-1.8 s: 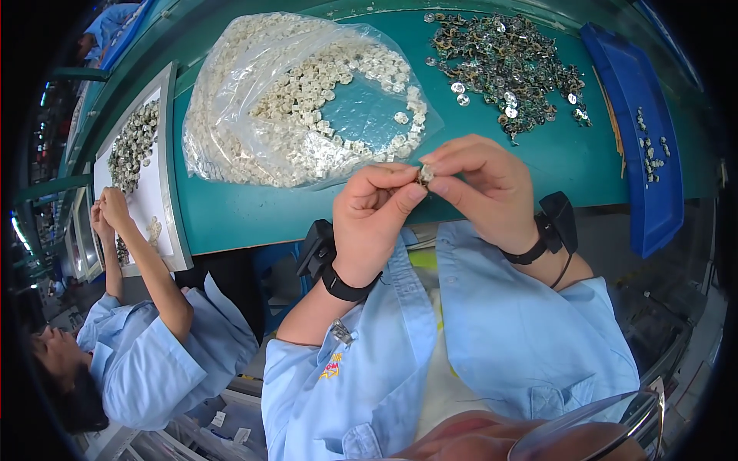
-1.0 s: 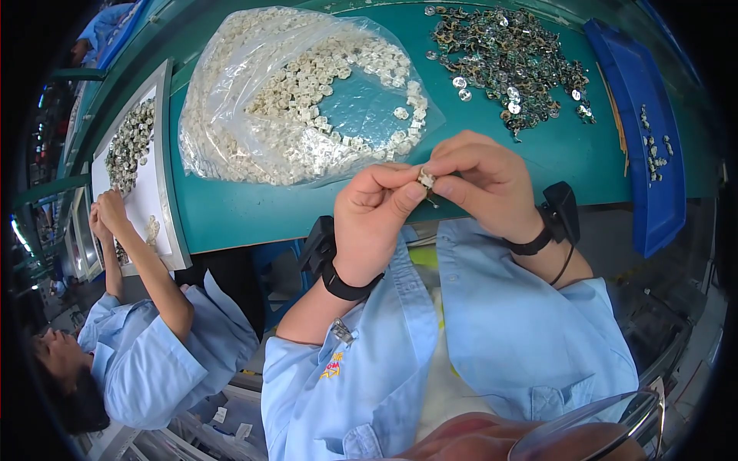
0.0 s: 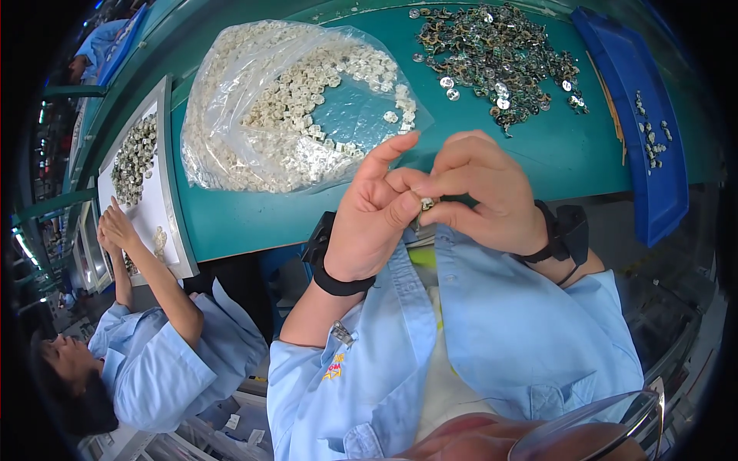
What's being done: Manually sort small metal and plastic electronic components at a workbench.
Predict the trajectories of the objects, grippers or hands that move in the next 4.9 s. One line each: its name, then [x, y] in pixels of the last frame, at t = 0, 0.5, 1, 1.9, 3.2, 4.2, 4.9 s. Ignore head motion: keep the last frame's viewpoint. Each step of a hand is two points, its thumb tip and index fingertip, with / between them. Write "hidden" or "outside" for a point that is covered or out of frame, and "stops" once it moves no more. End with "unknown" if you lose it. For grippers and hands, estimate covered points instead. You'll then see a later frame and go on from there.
small wired round circuit board: hidden hidden hidden hidden [388, 163] [348, 193] [324, 196]
small white plastic cap: hidden hidden hidden hidden [360, 120] [358, 127] [344, 147]
right hand: [428, 214]/[437, 194] [429, 223]/[435, 204] [436, 216]/[436, 193] [606, 59]/[608, 49] [392, 151]/[388, 132] [380, 141]/[362, 118] [358, 150]/[346, 140]

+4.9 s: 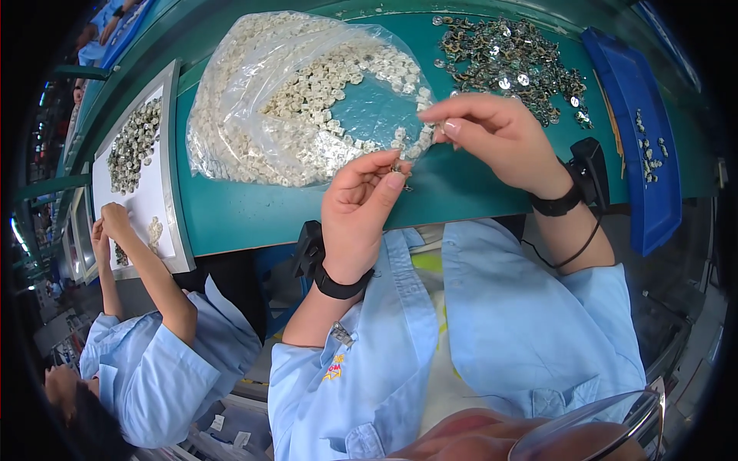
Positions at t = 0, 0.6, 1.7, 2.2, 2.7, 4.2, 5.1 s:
small wired round circuit board: [400, 175] [489, 168] [513, 168] [504, 167] [503, 168] hidden hidden
small white plastic cap: [442, 126] [522, 150] [524, 156] [509, 154] [513, 152] hidden hidden
small wired round circuit board: hidden [502, 109] [502, 109] [502, 109] [502, 109] [500, 113] [379, 192]
left hand: [397, 179]/[392, 151] [485, 173]/[483, 146] [507, 170]/[508, 155] [500, 169]/[499, 157] [492, 158]/[495, 148] [444, 169]/[444, 156] [365, 197]/[362, 171]
right hand: [448, 132]/[433, 121] [524, 151]/[509, 127] [521, 169]/[527, 157] [518, 166]/[520, 157] [505, 168]/[513, 145] [508, 96]/[507, 83] [401, 131]/[388, 120]

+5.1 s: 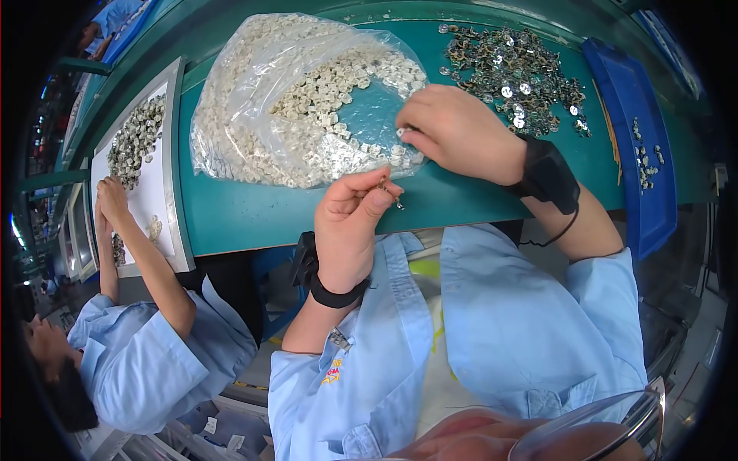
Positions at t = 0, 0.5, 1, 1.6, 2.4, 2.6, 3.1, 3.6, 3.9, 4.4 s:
small wired round circuit board: [391, 194] [446, 175] [522, 165] [534, 163] [519, 166] [518, 171] [511, 175] [525, 171] [518, 178] hidden
small white plastic cap: [402, 133] [490, 143] [544, 147] [553, 146] [522, 163] [520, 171] [512, 171] [520, 157] [523, 163] hidden
left hand: [388, 196]/[385, 171] [441, 179]/[435, 157] [518, 169]/[510, 149] [528, 168]/[521, 150] [515, 178]/[509, 163] [515, 183]/[511, 170] [510, 185]/[505, 175] [514, 160]/[508, 155] [509, 156]/[514, 154] [513, 153]/[512, 138]
right hand: [419, 135]/[407, 124] [494, 149]/[481, 135] [547, 156]/[540, 142] [559, 150]/[544, 137] [531, 177]/[536, 164] [527, 181]/[535, 169] [524, 183]/[531, 175] [529, 170]/[532, 159] [520, 171]/[531, 152] [569, 140]/[577, 130]

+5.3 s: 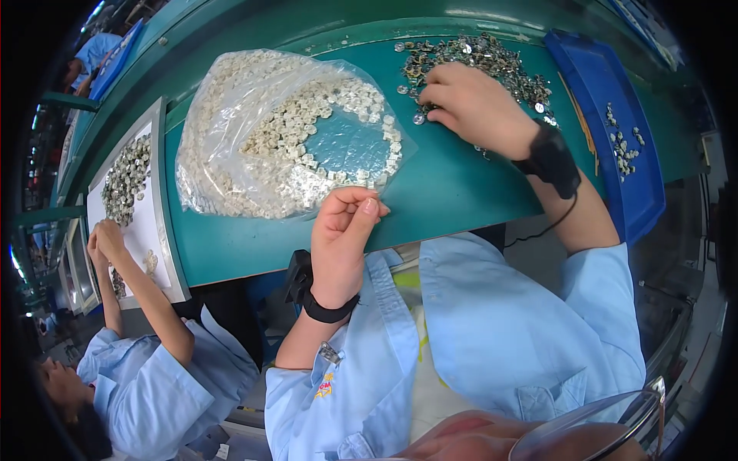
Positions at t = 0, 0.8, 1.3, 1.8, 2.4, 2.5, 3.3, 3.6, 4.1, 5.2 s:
small wired round circuit board: [421, 116] [388, 190] [386, 191] [357, 215] [314, 218] [312, 218] [321, 217] [349, 211] [422, 193] [431, 208]
small white plastic cap: hidden hidden hidden hidden hidden hidden [307, 169] [359, 164] [460, 166] [449, 185]
left hand: [370, 203]/[373, 194] [384, 225]/[363, 195] [364, 223]/[353, 197] [336, 237]/[321, 218] [274, 242]/[283, 218] [273, 243]/[282, 220] [283, 234]/[289, 212] [320, 221]/[324, 201] [436, 181]/[436, 166] [450, 195]/[444, 193]
right hand: [445, 109]/[435, 91] [380, 215]/[374, 200] [374, 206]/[371, 204] [359, 238]/[350, 231] [328, 133]/[334, 123] [328, 128]/[335, 118] [320, 179]/[312, 170] [362, 172]/[351, 163] [469, 170]/[461, 155] [468, 189]/[461, 184]

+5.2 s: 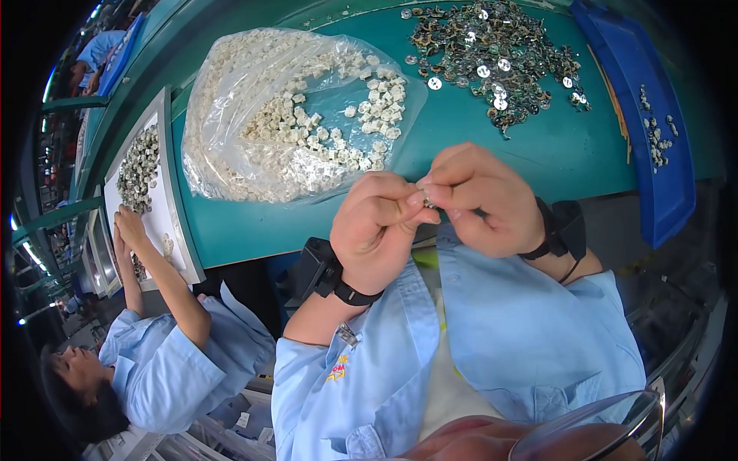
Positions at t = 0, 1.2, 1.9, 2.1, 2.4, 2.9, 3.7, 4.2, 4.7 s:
small wired round circuit board: hidden hidden hidden hidden [397, 89] [342, 226] [276, 246] [280, 238] [275, 237]
small white plastic cap: hidden hidden hidden hidden hidden hidden hidden [270, 159] [265, 190]
left hand: [429, 207]/[417, 207] [380, 181]/[385, 171] [351, 194]/[351, 184] [348, 218]/[348, 204] [324, 231]/[322, 213] [341, 231]/[330, 207] [264, 246]/[263, 222] [266, 240]/[268, 218] [265, 240]/[266, 219]
right hand: [451, 201]/[436, 198] [561, 81]/[566, 72] [581, 57]/[581, 41] [446, 66]/[441, 50] [408, 94]/[410, 85] [348, 235]/[350, 225] [301, 166]/[300, 156] [283, 165]/[279, 152] [279, 197]/[261, 188]

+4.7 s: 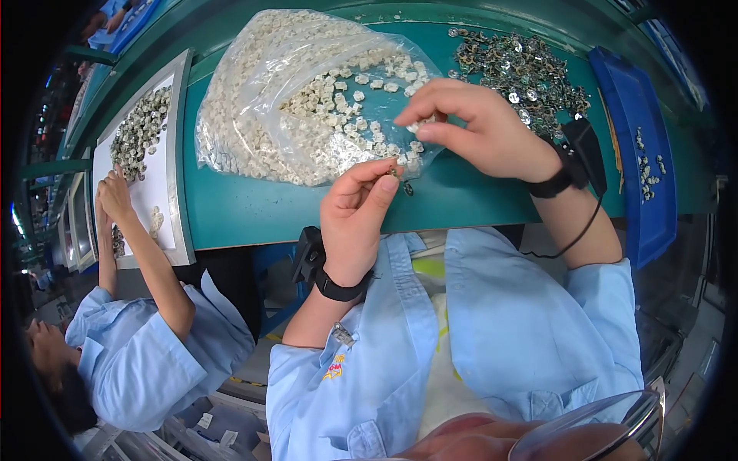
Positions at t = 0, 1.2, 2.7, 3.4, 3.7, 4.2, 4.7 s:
small wired round circuit board: [400, 181] [541, 162] [536, 172] [552, 186] [552, 186] [558, 179] hidden
small white plastic cap: [414, 126] [550, 161] [530, 151] [547, 172] [552, 176] [557, 171] hidden
left hand: [390, 181]/[391, 160] [536, 169]/[535, 152] [523, 157]/[521, 155] [543, 165]/[532, 127] [551, 167]/[535, 127] [557, 166]/[543, 123] [533, 139]/[534, 127]
right hand: [429, 137]/[410, 123] [554, 176]/[556, 155] [535, 165]/[546, 151] [544, 181]/[560, 171] [549, 186]/[566, 174] [552, 183]/[569, 172] [664, 146]/[668, 152]

